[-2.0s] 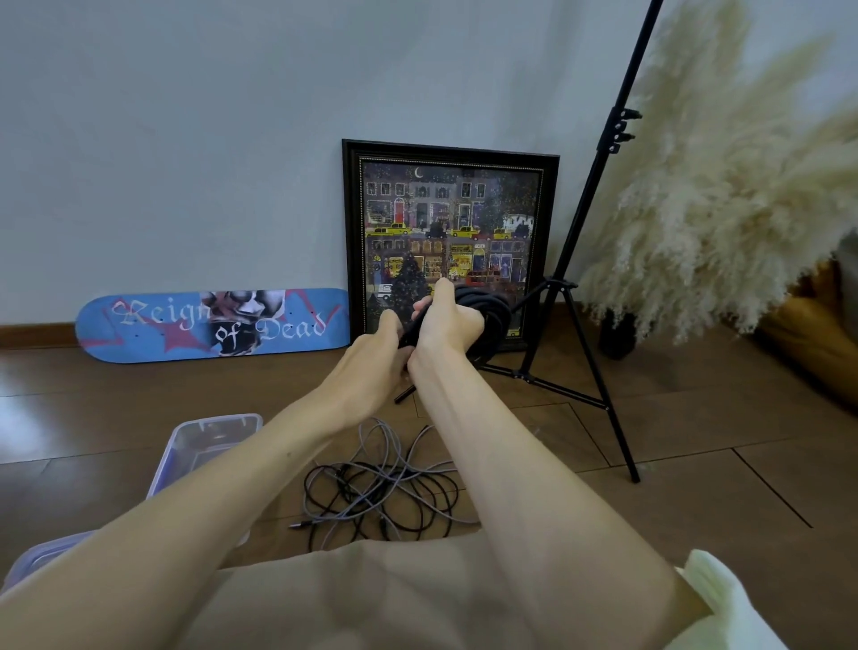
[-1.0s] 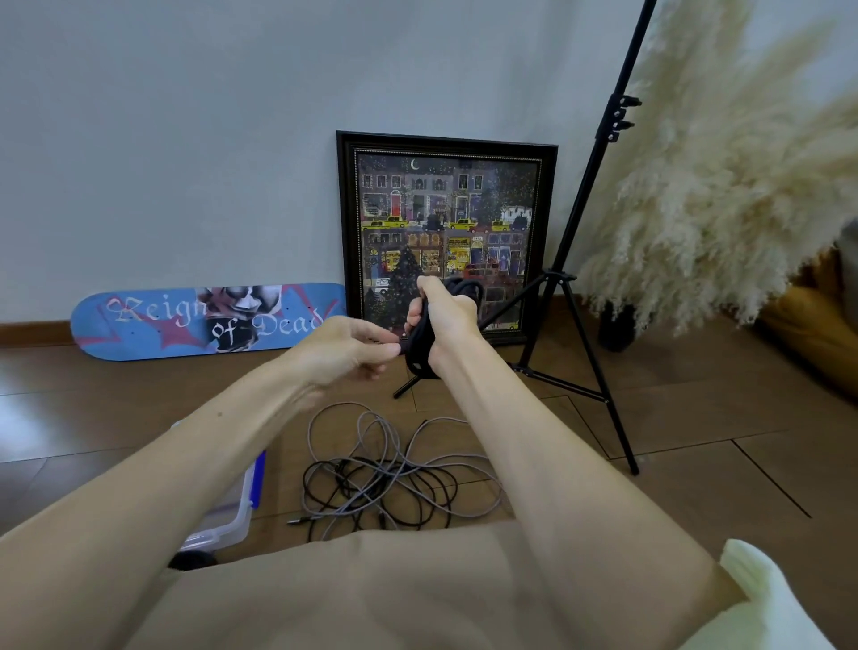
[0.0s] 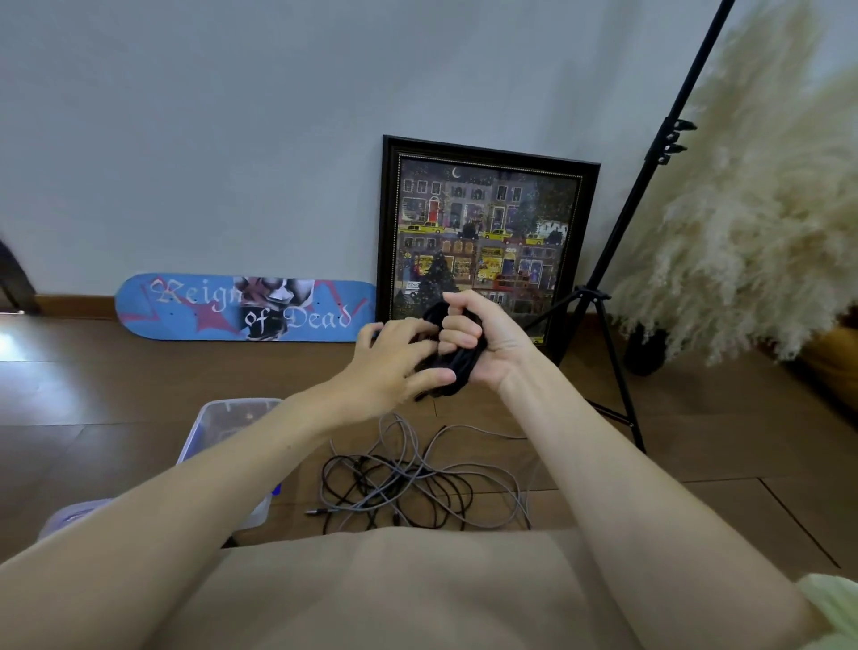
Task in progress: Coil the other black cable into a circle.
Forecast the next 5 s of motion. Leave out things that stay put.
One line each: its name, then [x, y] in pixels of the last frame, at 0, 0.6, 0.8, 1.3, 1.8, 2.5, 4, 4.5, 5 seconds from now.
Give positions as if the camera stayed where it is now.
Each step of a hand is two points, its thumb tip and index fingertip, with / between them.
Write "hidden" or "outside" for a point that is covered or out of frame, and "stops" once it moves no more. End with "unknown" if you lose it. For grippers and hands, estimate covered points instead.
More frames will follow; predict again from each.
thick black coiled cable: [450, 351] [444, 335] [442, 328] [441, 357] [437, 363] [464, 369] [476, 362] [416, 335] [181, 362]
left hand: [459, 373]/[449, 349] [426, 309]/[441, 333] [417, 303]/[426, 322] [429, 324]/[428, 340] [434, 345]/[438, 338] [419, 364]/[441, 359] [401, 380]/[452, 361] [392, 334]/[402, 339] [158, 353]/[182, 356]
right hand: [442, 297]/[469, 312] [451, 302]/[472, 315] [457, 297]/[458, 310] [432, 324]/[433, 317] [431, 333]/[446, 337] [449, 338]/[479, 339] [465, 330]/[481, 327] [421, 313]/[431, 314] [213, 346]/[227, 343]

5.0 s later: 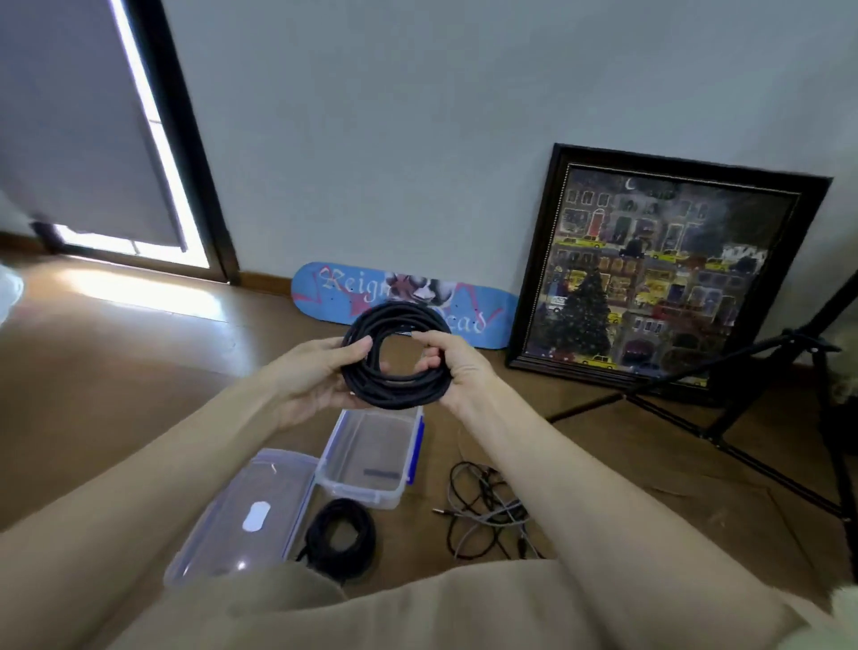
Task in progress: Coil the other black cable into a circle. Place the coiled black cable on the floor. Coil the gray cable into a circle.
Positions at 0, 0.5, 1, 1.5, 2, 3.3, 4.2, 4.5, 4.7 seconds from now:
thick black coiled cable: [398, 355] [295, 553] [310, 612] [290, 590] [281, 591] [285, 577] stops
gray cable: [499, 513] [499, 513] [499, 513] [499, 513] [499, 513] [499, 513] [525, 484] [527, 467] [541, 443]
left hand: [371, 342]/[386, 347] [273, 553]/[288, 549] [288, 613]/[298, 609] [275, 577]/[283, 571] [256, 576]/[253, 578] [484, 553]/[473, 544] [460, 515]/[452, 517] [484, 472]/[478, 476] [513, 404]/[513, 411]
right hand: [410, 341]/[425, 341] [301, 535]/[305, 539] [321, 589]/[334, 603] [303, 581]/[323, 582] [308, 596]/[329, 576] [544, 565]/[545, 535] [560, 560]/[564, 523] [554, 530]/[569, 502] [541, 467]/[560, 436]

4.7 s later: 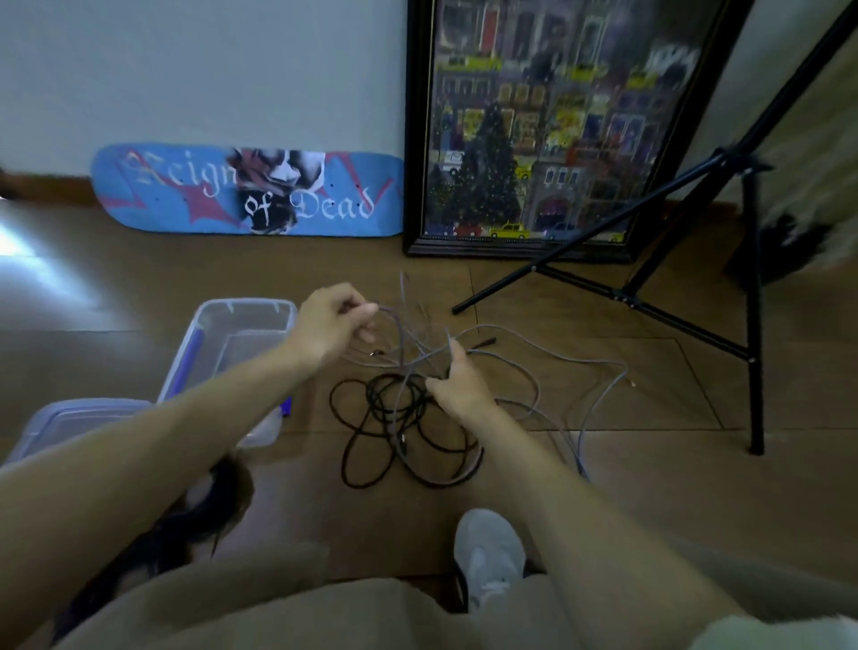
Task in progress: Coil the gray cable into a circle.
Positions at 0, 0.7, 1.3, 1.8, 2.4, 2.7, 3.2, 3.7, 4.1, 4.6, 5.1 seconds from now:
gray cable: [422, 351] [499, 299] [521, 381] [418, 343] [538, 229] [548, 293] [657, 171] [674, 195] [575, 242] [620, 241] [589, 243]
right hand: [428, 379]/[451, 335] outside [594, 234]/[547, 236] [641, 175]/[609, 208] [535, 401]/[544, 476] [695, 17]/[564, 9] [724, 64]/outside [679, 129]/[648, 64] [673, 107]/[517, 287] [763, 50]/[692, 349] [692, 92]/[685, 273]

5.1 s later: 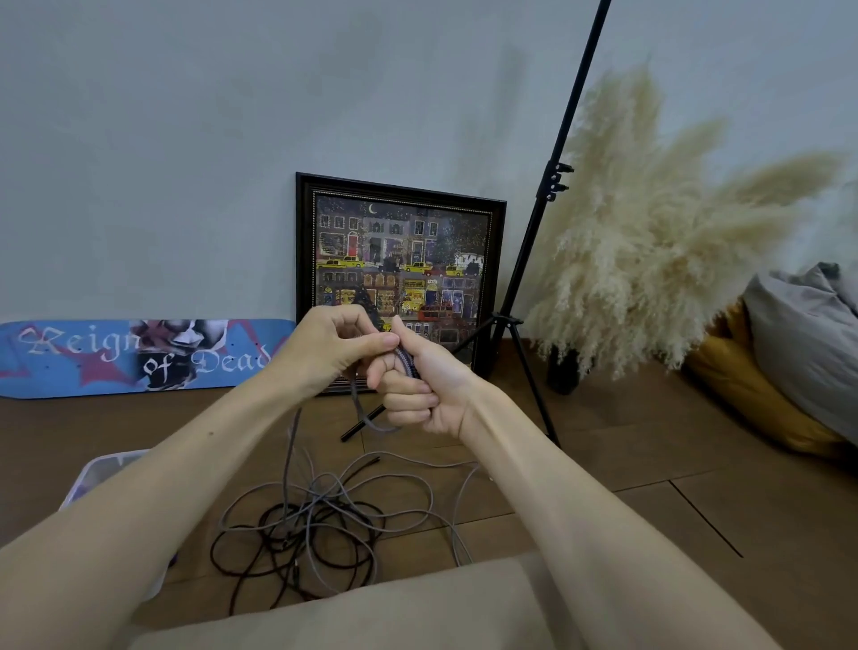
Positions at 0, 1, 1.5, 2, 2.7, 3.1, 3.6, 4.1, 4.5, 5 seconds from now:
gray cable: [389, 375] [403, 356] [426, 365] [404, 340] [392, 351] [400, 353] [449, 366] [454, 325] [404, 348] [375, 386]
left hand: [398, 341]/[379, 349] [372, 324]/[390, 319] [407, 333]/[415, 345] [373, 317]/[388, 324] [382, 331]/[400, 318] [388, 358]/[411, 343] [399, 412]/[419, 403] [418, 396]/[406, 420] [381, 374]/[379, 372] [374, 346]/[374, 336]
right hand: [387, 322]/[363, 384] [423, 298]/[387, 324] [420, 300]/[383, 350] [415, 304]/[374, 355] [411, 293]/[397, 323] [434, 293]/[389, 299] [485, 290]/[462, 301] [411, 317]/[434, 279] [376, 327]/[365, 379] [355, 342]/[314, 388]

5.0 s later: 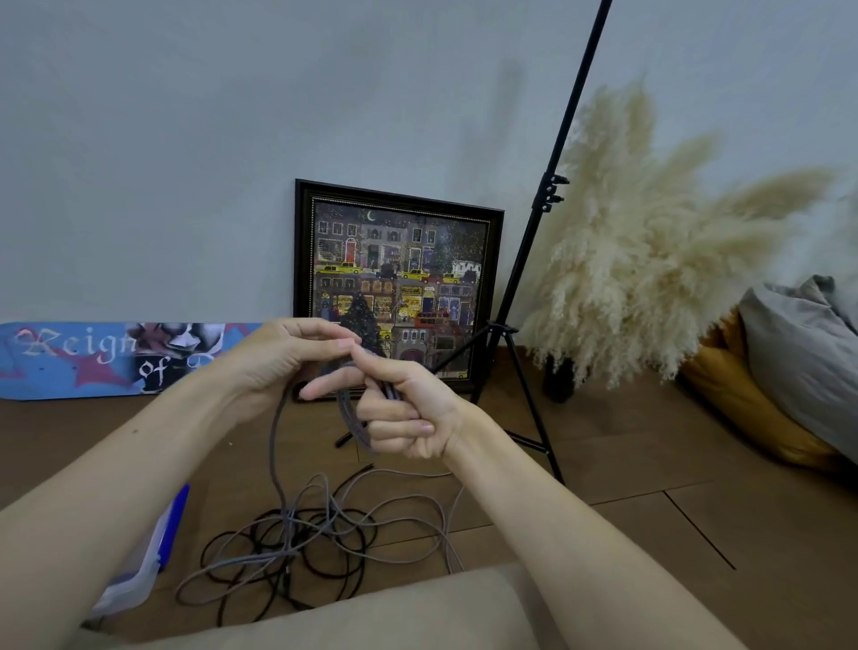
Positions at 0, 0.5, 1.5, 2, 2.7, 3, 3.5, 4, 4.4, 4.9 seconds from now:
gray cable: [365, 395] [390, 370] [442, 339] [399, 391] [397, 362] [423, 367] [430, 332] [412, 391] [383, 427] [375, 380]
left hand: [364, 356]/[365, 346] [372, 356]/[398, 343] [403, 403]/[406, 413] [370, 353]/[361, 360] [381, 362]/[400, 358] [404, 396]/[418, 377] [416, 439]/[426, 438] [334, 411]/[346, 421] [306, 396]/[324, 392] [336, 420]/[350, 410]
right hand: [345, 352]/[303, 397] [399, 311]/[358, 343] [396, 319]/[423, 303] [395, 329]/[350, 419] [390, 323]/[363, 302] [429, 301]/[410, 288] [381, 329]/[405, 281] [375, 390]/[404, 419] [335, 393]/[318, 467] [384, 329]/[336, 334]

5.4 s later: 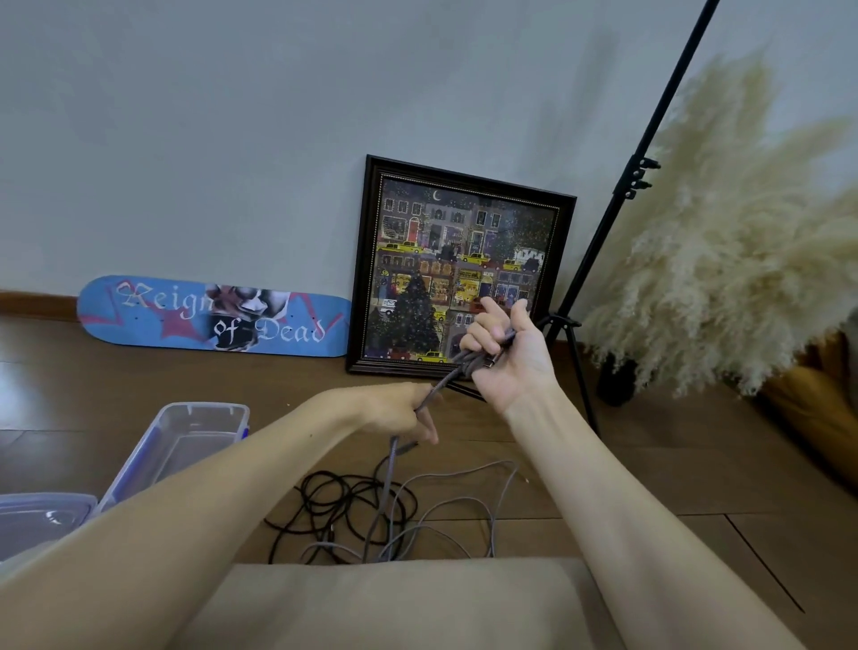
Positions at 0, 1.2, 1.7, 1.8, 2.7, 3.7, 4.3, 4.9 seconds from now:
gray cable: [476, 359] [478, 348] [485, 378] [487, 379] [521, 380] [467, 369] [442, 408] [463, 401]
left hand: [433, 437]/[443, 402] [406, 398]/[437, 389] [484, 401]/[496, 378] [486, 409]/[504, 379] [497, 389]/[483, 395] [397, 359]/[395, 362] [390, 385]/[420, 336] [442, 383]/[426, 371]
right hand: [518, 302]/[478, 300] [427, 338]/[448, 379] [474, 337]/[458, 358] [484, 348]/[475, 369] [540, 356]/[517, 364] [424, 337]/[442, 409] [425, 435]/[415, 443] [440, 380]/[456, 380]

